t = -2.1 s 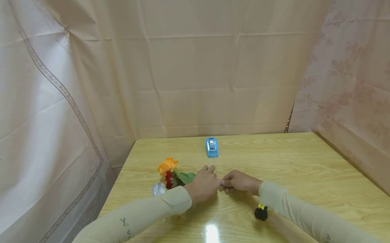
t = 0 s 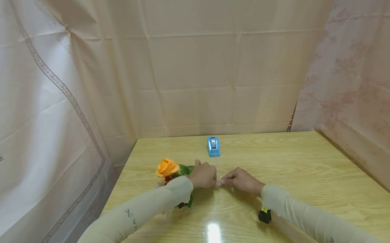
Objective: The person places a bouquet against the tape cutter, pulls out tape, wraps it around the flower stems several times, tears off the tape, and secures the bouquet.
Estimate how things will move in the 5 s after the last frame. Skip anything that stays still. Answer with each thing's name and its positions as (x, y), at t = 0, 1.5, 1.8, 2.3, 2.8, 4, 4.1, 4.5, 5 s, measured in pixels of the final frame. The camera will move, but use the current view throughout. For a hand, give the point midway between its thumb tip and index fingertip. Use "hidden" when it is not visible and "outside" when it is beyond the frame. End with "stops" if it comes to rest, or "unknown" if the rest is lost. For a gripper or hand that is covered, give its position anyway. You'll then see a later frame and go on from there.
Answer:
bouquet of artificial roses: (180, 172) (177, 174) (177, 172) (185, 190) (178, 170) (179, 168) stops

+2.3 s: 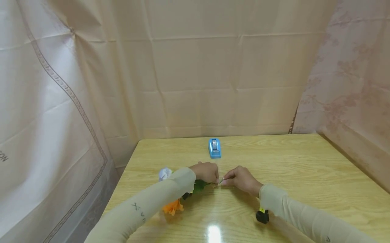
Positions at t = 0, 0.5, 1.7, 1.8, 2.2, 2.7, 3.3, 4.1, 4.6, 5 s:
bouquet of artificial roses: (186, 192) (179, 172) (181, 170) (181, 170) (181, 169) (182, 170) (182, 171) (181, 171) (179, 175) (180, 176)

